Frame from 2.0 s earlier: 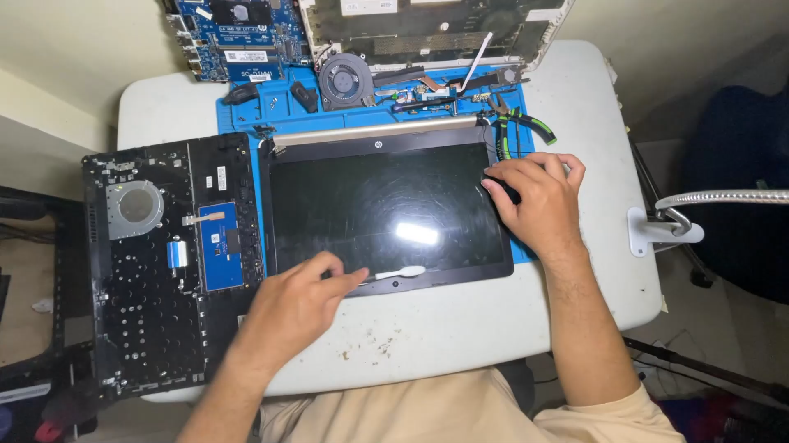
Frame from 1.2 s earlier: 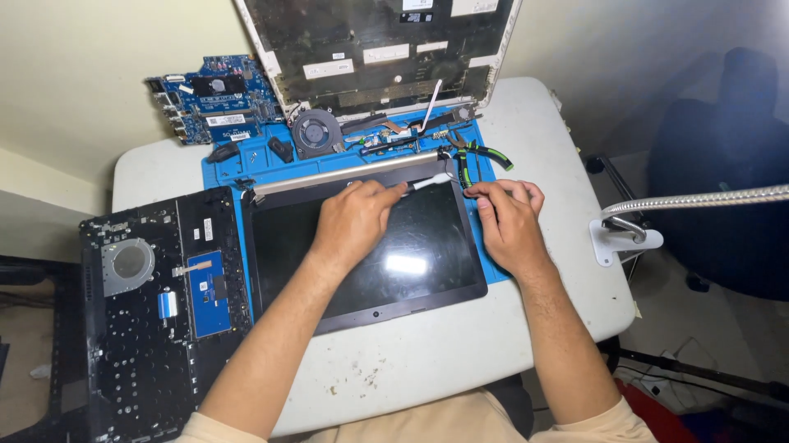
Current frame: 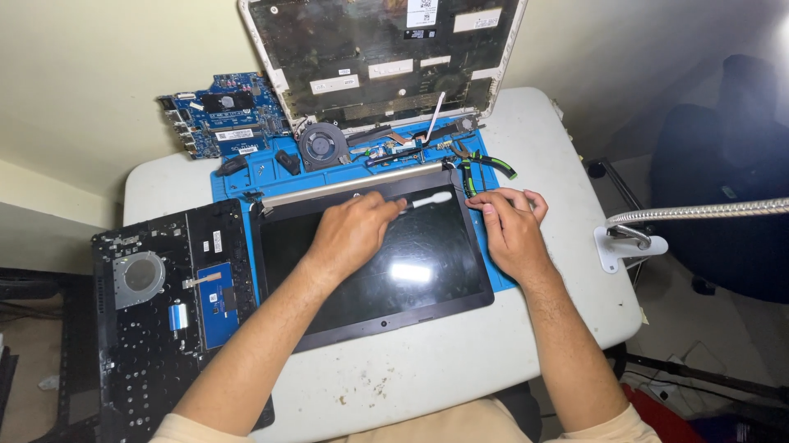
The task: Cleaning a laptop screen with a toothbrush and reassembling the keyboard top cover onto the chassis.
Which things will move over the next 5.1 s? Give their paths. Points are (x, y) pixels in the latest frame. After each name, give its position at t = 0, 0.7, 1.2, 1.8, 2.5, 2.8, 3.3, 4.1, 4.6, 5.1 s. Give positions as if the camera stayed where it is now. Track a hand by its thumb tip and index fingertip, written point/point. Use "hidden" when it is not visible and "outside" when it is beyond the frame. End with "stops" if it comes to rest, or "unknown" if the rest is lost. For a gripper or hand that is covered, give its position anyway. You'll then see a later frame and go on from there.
white and black toothbrush: (406, 207) (412, 238) (381, 203) (371, 211) (381, 238) (380, 274) (392, 322) (296, 225) (298, 237) (306, 271)
left hand: (390, 215)/(398, 216) (399, 245)/(403, 249) (368, 216)/(376, 215) (360, 226)/(368, 222) (364, 252)/(373, 249) (368, 284)/(376, 283) (373, 321)/(388, 322) (284, 240)/(292, 232) (288, 254)/(298, 243) (289, 287)/(301, 279)

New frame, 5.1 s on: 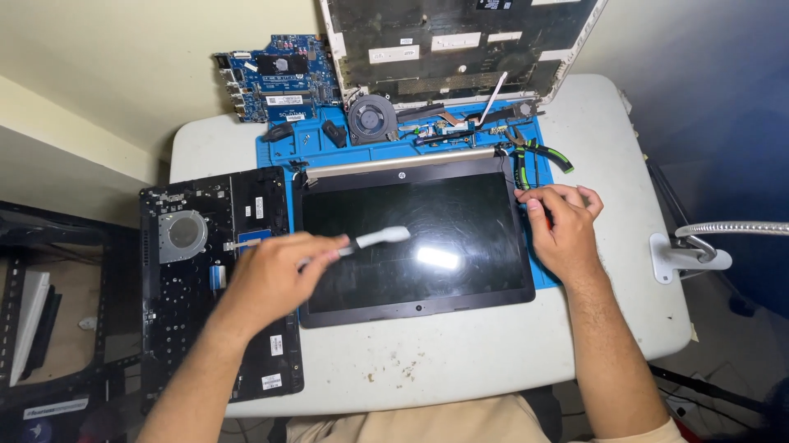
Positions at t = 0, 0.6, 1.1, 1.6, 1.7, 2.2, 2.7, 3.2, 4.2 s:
white and black toothbrush: (350, 246) (349, 245) (358, 267) (365, 321) (342, 265) (347, 312) (325, 291) (318, 275) (274, 319)
left hand: (332, 260)/(344, 254) (332, 256)/(344, 248) (346, 280)/(356, 274) (354, 320)/(364, 318) (328, 275)/(339, 272) (331, 317)/(347, 307) (306, 302)/(323, 288) (306, 291)/(317, 273) (256, 333)/(268, 317)
right hand: (531, 199)/(521, 203) (528, 209)/(522, 207) (525, 212)/(520, 209) (515, 213)/(522, 210) (515, 213)/(522, 210) (517, 216)/(524, 210) (519, 214)/(523, 209) (524, 211)/(523, 210) (517, 217)/(524, 212)

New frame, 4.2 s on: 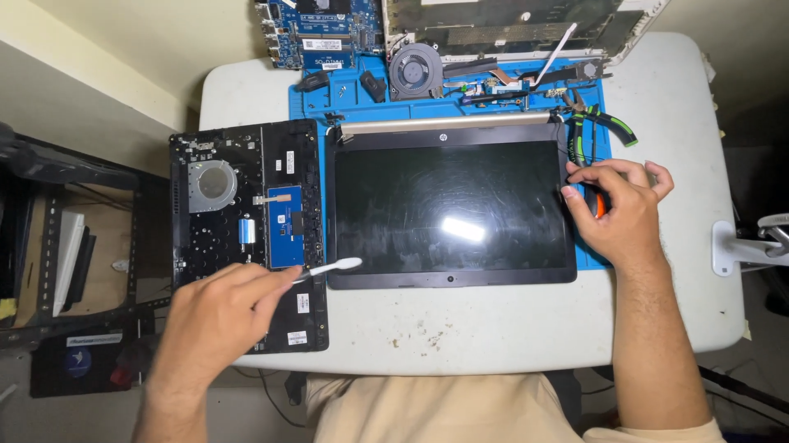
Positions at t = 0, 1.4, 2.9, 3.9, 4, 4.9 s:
white and black toothbrush: (303, 274) (529, 240) (367, 135) (354, 154) (319, 159) (395, 281)
left hand: (285, 287)/(297, 273) (505, 243)/(515, 244) (353, 144)/(356, 144) (340, 170)/(349, 153) (312, 176)/(315, 158) (379, 294)/(390, 278)
right hand: (566, 189)/(575, 184) (607, 180)/(580, 178) (559, 186)/(583, 185) (549, 192)/(576, 183) stops

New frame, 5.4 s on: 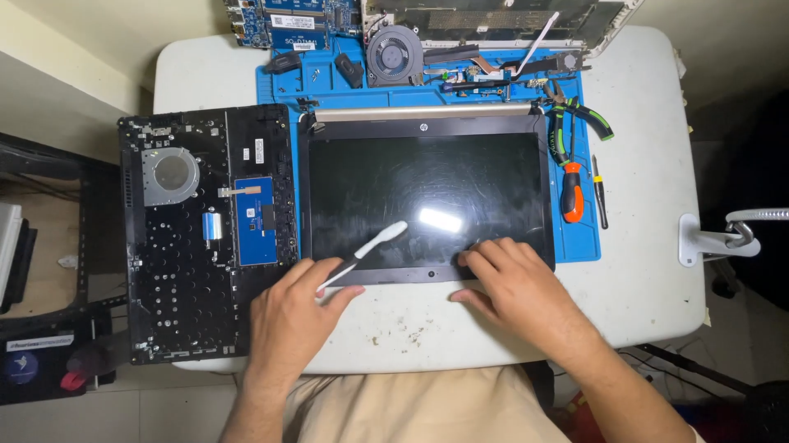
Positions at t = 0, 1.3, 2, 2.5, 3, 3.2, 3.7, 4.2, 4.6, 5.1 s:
white and black toothbrush: (351, 260) (421, 258) (437, 252) (438, 252) (438, 251) (439, 251) (423, 251) (418, 265) (404, 267) (385, 277)
left hand: (362, 293)/(341, 267) (417, 291)/(400, 261) (434, 286)/(415, 259) (435, 285)/(415, 263) (434, 284)/(414, 262) (432, 284)/(414, 262) (409, 288)/(397, 260) (395, 286)/(387, 261) (387, 288)/(377, 267) (331, 263)/(355, 265)
right hand: (451, 298)/(465, 261) (489, 282)/(504, 263) (499, 283)/(514, 265) (531, 275)/(542, 263) (532, 270)/(544, 261) (533, 267)/(544, 262) (476, 293)/(480, 252) (437, 279)/(441, 266) (441, 275)/(445, 268) (456, 268)/(457, 258)

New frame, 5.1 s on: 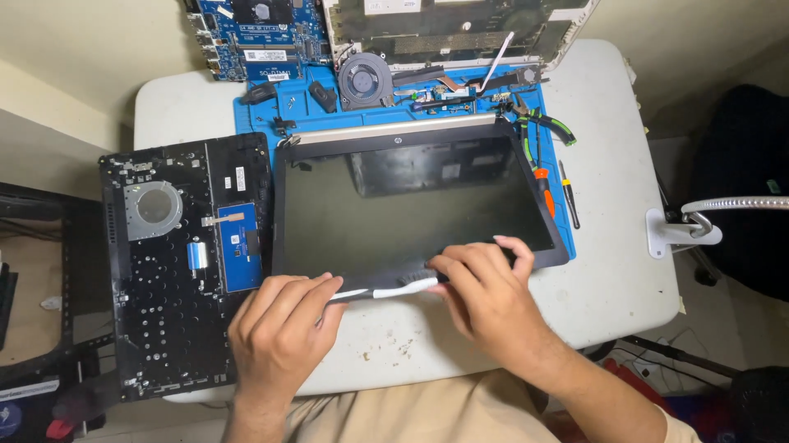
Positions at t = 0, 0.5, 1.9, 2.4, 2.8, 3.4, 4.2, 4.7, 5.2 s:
white and black toothbrush: (367, 293) (355, 301) (351, 274) (376, 345) (402, 335) (412, 339) (379, 339) (367, 349) (368, 339)
HP laptop screen assembly: (411, 206) (418, 176) (412, 169) (406, 209) stops
left hand: (314, 284)/(337, 283) (337, 230)/(317, 242) (335, 207)/(305, 220) (356, 299)/(347, 293) (383, 305)/(368, 277) (375, 293)/(374, 288) (360, 308)/(354, 276) (333, 307)/(332, 287) (331, 308)/(328, 291)
right hand: (434, 279)/(435, 269) (473, 220)/(464, 207) (458, 190)/(437, 182) (424, 285)/(415, 276) (410, 301)/(411, 280) (401, 286)/(404, 283) (400, 299)/(405, 284) (375, 308)/(370, 283) (364, 304)/(370, 286)

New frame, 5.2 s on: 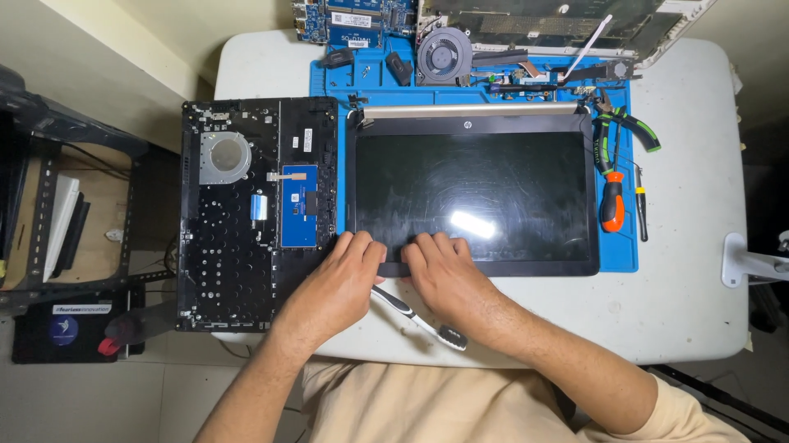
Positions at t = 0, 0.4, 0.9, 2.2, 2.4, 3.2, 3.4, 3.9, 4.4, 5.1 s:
white and black toothbrush: (411, 314) (407, 313) (479, 327) (494, 336) (521, 335) stops
left hand: (379, 278)/(377, 261) (378, 280)/(381, 263) (459, 282)/(464, 262) (486, 297)/(491, 260) (497, 279)/(501, 266) (491, 277)/(501, 263) (493, 279)/(501, 265) (492, 278)/(501, 263) (504, 273)/(503, 260) (494, 277)/(501, 263)
right hand: (409, 280)/(418, 264) (470, 282)/(466, 263) (469, 280)/(470, 263) (515, 277)/(525, 271) (525, 287)/(530, 255) (549, 284)/(561, 270) (549, 287)/(561, 271) (565, 291)/(574, 263) (565, 280)/(576, 265) (559, 287)/(572, 271)

